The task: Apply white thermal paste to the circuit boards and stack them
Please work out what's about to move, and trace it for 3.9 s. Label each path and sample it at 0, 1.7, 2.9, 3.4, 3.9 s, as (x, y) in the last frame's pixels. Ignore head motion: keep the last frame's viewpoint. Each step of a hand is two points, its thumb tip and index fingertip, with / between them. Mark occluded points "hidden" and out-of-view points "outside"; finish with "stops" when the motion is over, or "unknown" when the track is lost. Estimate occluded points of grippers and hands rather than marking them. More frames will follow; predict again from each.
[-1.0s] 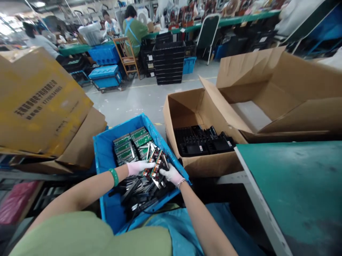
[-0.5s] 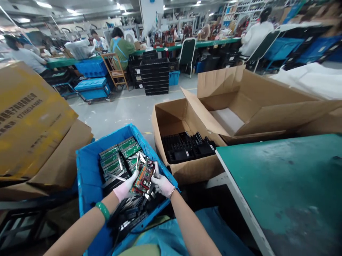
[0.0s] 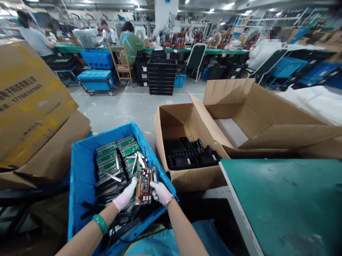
stack of red and green circuit boards: (144, 186) hidden (204, 187) outside outside
small metal hand tool: (154, 176) (145, 184) hidden (150, 180) (154, 178)
right hand: (148, 180)/(147, 187) (148, 188)/(147, 183) unknown

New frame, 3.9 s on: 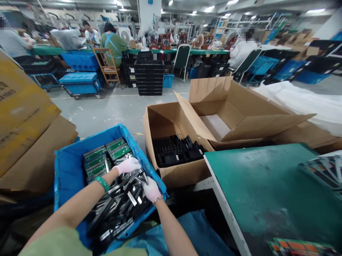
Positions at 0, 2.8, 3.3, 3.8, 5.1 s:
stack of red and green circuit boards: hidden hidden (137, 184) (133, 187) (125, 172)
small metal hand tool: (144, 178) (145, 177) (145, 178) (145, 178) (138, 181)

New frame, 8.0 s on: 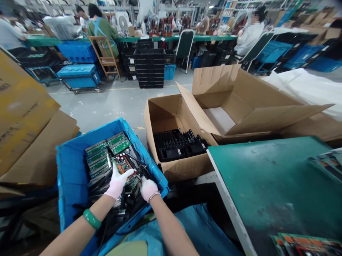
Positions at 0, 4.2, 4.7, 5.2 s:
small metal hand tool: (140, 178) (140, 177) (144, 174) (148, 172)
right hand: (141, 182)/(142, 182) (138, 178)/(137, 179) (140, 178)/(135, 182) (140, 172)/(135, 174)

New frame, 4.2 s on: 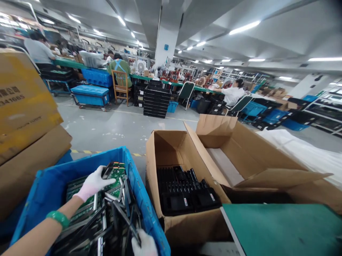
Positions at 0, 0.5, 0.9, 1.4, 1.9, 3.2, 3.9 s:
stack of red and green circuit boards: hidden outside (138, 252) (122, 229) (119, 225) hidden (121, 241)
small metal hand tool: (136, 234) (144, 233) (152, 233) (139, 232) (134, 236) (144, 232) (143, 233)
right hand: (133, 238)/(131, 237) (147, 250)/(133, 249) (144, 235)/(134, 232) (142, 239)/(139, 228) (138, 250)/(136, 234) (144, 242)/(141, 238) (138, 246)/(139, 232)

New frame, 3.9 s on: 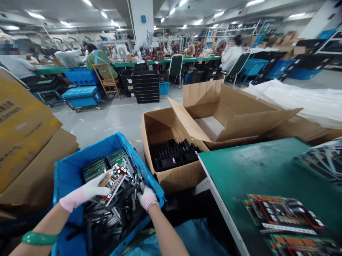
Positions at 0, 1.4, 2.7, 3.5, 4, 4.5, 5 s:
stack of red and green circuit boards: (113, 182) outside stops
stack of red and green circuit boards: hidden hidden (101, 179) (101, 174) (137, 188) (130, 184) (124, 180)
left hand: (112, 192)/(118, 173) (179, 156)/(179, 150) (102, 184)/(99, 182) (104, 178)/(100, 179) (133, 180)/(141, 192) unknown
right hand: (138, 194)/(140, 187) (137, 189)/(140, 184) (140, 195)/(138, 190) (139, 196)/(135, 191) (141, 180)/(138, 191) unknown

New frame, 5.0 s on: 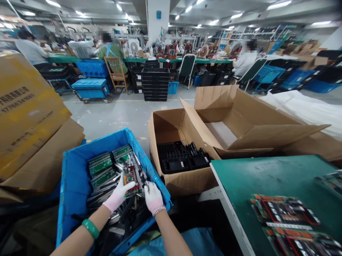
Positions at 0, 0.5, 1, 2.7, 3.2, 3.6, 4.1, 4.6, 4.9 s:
stack of red and green circuit boards: (131, 178) (128, 176) (126, 173) hidden hidden hidden hidden hidden hidden
left hand: (136, 182)/(132, 169) (136, 180)/(126, 168) (135, 179)/(125, 168) (176, 145)/(175, 144) (98, 165)/(94, 161) (109, 163)/(103, 160) (106, 153)/(104, 152) (106, 158)/(103, 159) (105, 162)/(99, 164)
right hand: (146, 186)/(144, 183) (145, 191)/(144, 183) (145, 193)/(143, 185) (146, 188)/(143, 180) (146, 196)/(142, 186) (147, 195)/(143, 186) (148, 195)/(144, 187) (147, 194)/(144, 186) (144, 192)/(142, 186)

